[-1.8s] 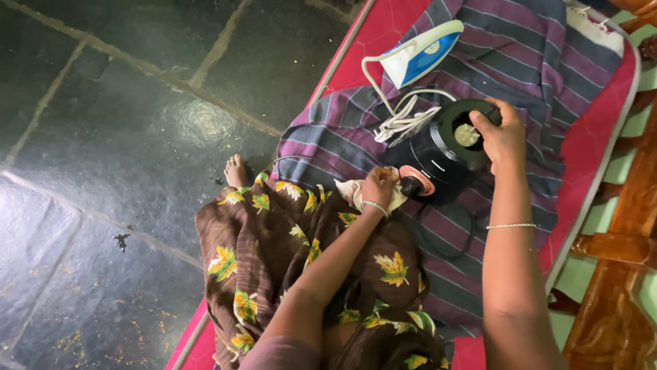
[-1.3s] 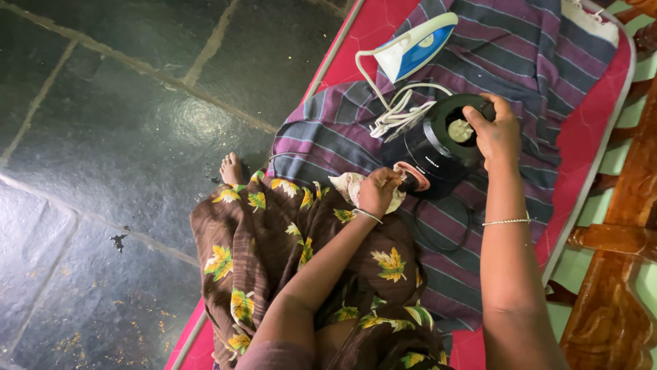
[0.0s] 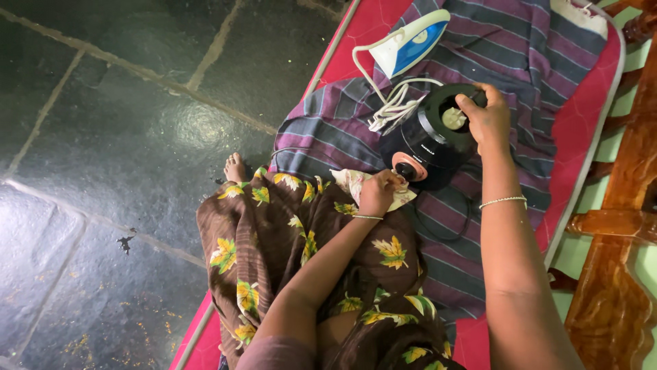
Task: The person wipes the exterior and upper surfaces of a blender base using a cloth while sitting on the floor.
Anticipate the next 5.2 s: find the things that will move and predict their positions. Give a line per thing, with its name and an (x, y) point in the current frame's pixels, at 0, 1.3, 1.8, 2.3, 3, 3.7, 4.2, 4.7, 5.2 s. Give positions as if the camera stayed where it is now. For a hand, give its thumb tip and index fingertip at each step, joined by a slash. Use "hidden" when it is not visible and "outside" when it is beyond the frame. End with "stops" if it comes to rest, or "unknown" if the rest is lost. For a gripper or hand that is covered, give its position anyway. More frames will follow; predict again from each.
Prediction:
black blender base: (433, 137) (431, 136) (431, 134) (428, 134) (428, 135) (430, 135) (446, 135) (470, 174) (461, 178)
white and pink floral cloth: (359, 186) (362, 185) (363, 182) (361, 184) (361, 185) (361, 182) (397, 170) (393, 177) (390, 176)
left hand: (393, 184)/(397, 182) (406, 182)/(402, 183) (407, 181)/(396, 180) (402, 181)/(394, 179) (405, 179)/(393, 183) (402, 182)/(392, 182) (399, 152)/(395, 142) (439, 166)/(445, 160) (419, 153)/(426, 144)
right hand: (458, 98)/(472, 86) (454, 97)/(469, 87) (456, 96)/(471, 86) (451, 96)/(467, 86) (453, 99)/(470, 89) (455, 98)/(472, 87) (471, 117)/(485, 95) (514, 185)/(539, 166) (495, 199)/(521, 177)

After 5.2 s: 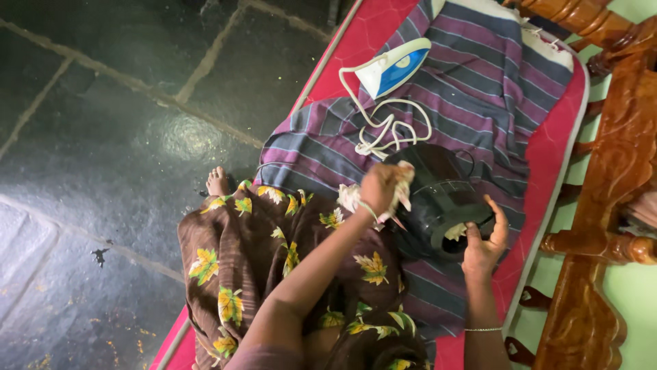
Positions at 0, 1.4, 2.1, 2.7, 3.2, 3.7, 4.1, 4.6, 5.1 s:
black blender base: (436, 201) (434, 207) (435, 212) (415, 189) (415, 184) (412, 190) (408, 192) (412, 197) (424, 209)
white and pink floral cloth: (372, 198) (372, 213) (373, 179) (351, 211) (364, 206) (358, 166) (363, 207) (355, 209) (372, 179)
left hand: (398, 177)/(404, 169) (406, 204)/(406, 185) (441, 154)/(433, 153) (375, 171)/(372, 164) (403, 183)/(399, 174) (439, 148)/(438, 146) (394, 174)/(393, 166) (400, 191)/(398, 183) (462, 177)/(458, 174)
right hand: (467, 221)/(489, 201) (466, 227)/(485, 208) (463, 219)/(480, 199) (437, 185)/(447, 159) (436, 180)/(443, 153) (437, 187)/(444, 160) (430, 189)/(432, 160) (439, 201)/(443, 171) (451, 218)/(462, 192)

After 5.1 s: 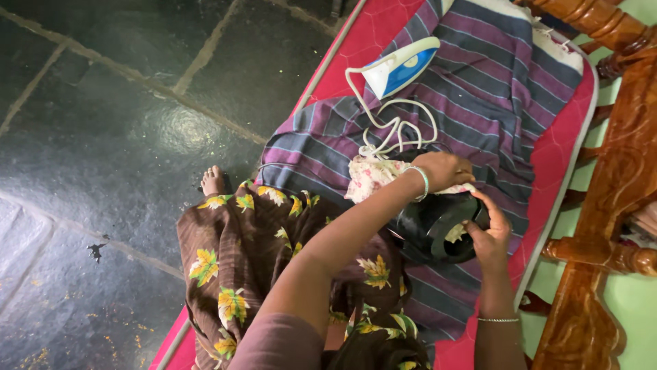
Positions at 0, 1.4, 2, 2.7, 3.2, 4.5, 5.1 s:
black blender base: (433, 211) (436, 211) (427, 210) (431, 205) (430, 206) (437, 210) (423, 202)
white and pink floral cloth: (380, 178) (367, 182) (352, 197) (356, 197) (357, 173) (366, 178) (349, 183)
left hand: (474, 179)/(469, 176) (437, 165)/(434, 160) (398, 170)/(393, 166) (409, 180)/(410, 173) (426, 156)/(424, 153) (433, 170)/(433, 166) (385, 159)/(384, 152)
right hand: (460, 221)/(473, 195) (469, 220)/(483, 196) (456, 215)/(467, 186) (466, 216)/(479, 189) (466, 217)/(478, 191) (476, 224)/(491, 203) (454, 207)/(463, 176)

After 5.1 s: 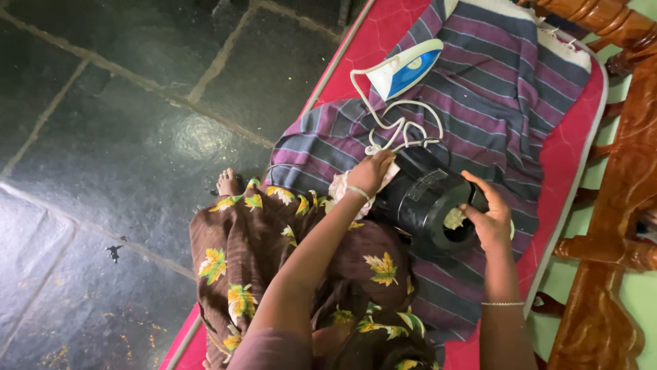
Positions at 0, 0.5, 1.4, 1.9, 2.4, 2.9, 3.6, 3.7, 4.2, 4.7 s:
black blender base: (427, 201) (421, 193) (430, 189) (429, 191) (416, 185) (415, 185) (416, 194) (416, 194) (417, 188) (416, 184)
white and pink floral cloth: (354, 186) (350, 206) (377, 169) (366, 174) (355, 222) (357, 222) (378, 243) (382, 243) (439, 237) (405, 238)
left hand: (390, 161)/(389, 155) (383, 203)/(380, 193) (447, 164)/(443, 147) (415, 179)/(427, 163) (405, 229)/(417, 209) (411, 224)/(420, 208) (436, 258)/(437, 218) (440, 263)/(449, 226) (427, 176)/(425, 147) (419, 168)/(420, 144)
right hand: (459, 207)/(467, 176) (447, 190)/(452, 161) (439, 170)/(445, 148) (430, 172)/(437, 145) (432, 172)/(436, 144) (442, 171)/(451, 148) (441, 231)/(439, 217) (454, 226)/(455, 216) (450, 215)/(445, 196) (413, 224)/(411, 200)

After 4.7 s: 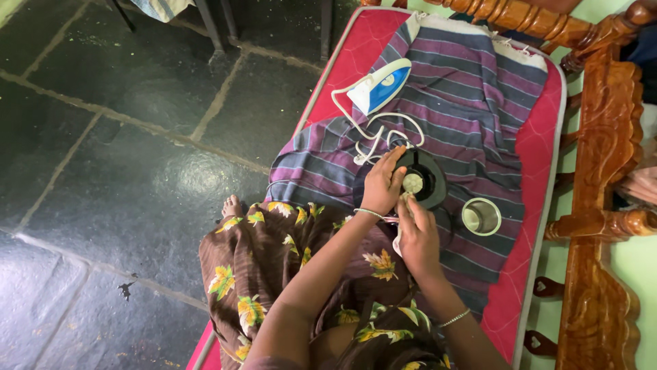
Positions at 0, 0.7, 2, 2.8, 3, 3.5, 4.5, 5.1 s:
white and pink floral cloth: (399, 234) (426, 238) (404, 234) (417, 229) (416, 230) (422, 228) (415, 226) (422, 227)
left hand: (403, 169)/(402, 148) (403, 170)/(402, 149) (390, 163)/(399, 149) (401, 169)/(399, 148) stops
right hand: (405, 221)/(400, 198) (447, 208)/(440, 188) (398, 179)/(393, 172) (439, 168)/(433, 152) (444, 179)/(438, 162) (438, 180)/(439, 161) (406, 191)/(407, 171) (416, 176)/(407, 170)

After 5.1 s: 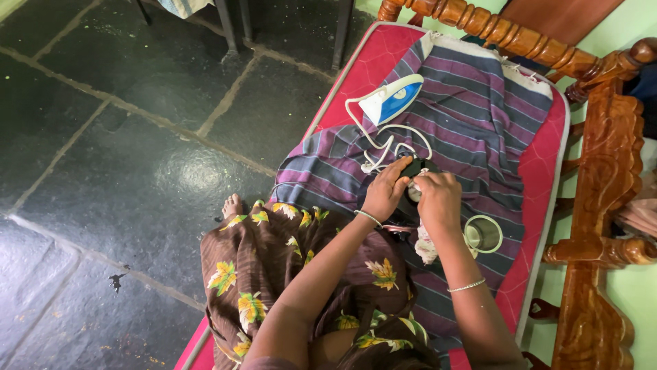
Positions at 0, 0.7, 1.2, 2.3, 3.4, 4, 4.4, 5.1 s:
white and pink floral cloth: (427, 236) (426, 236) (434, 230) (425, 238) (437, 229) (431, 236) (461, 225) (432, 237)
right hand: (424, 186)/(416, 179) (417, 197)/(414, 189) (433, 201)/(420, 199) (426, 194)/(432, 185) (421, 193)/(413, 188) (415, 192)/(407, 183) (410, 203)/(406, 199) (410, 201)/(405, 192)

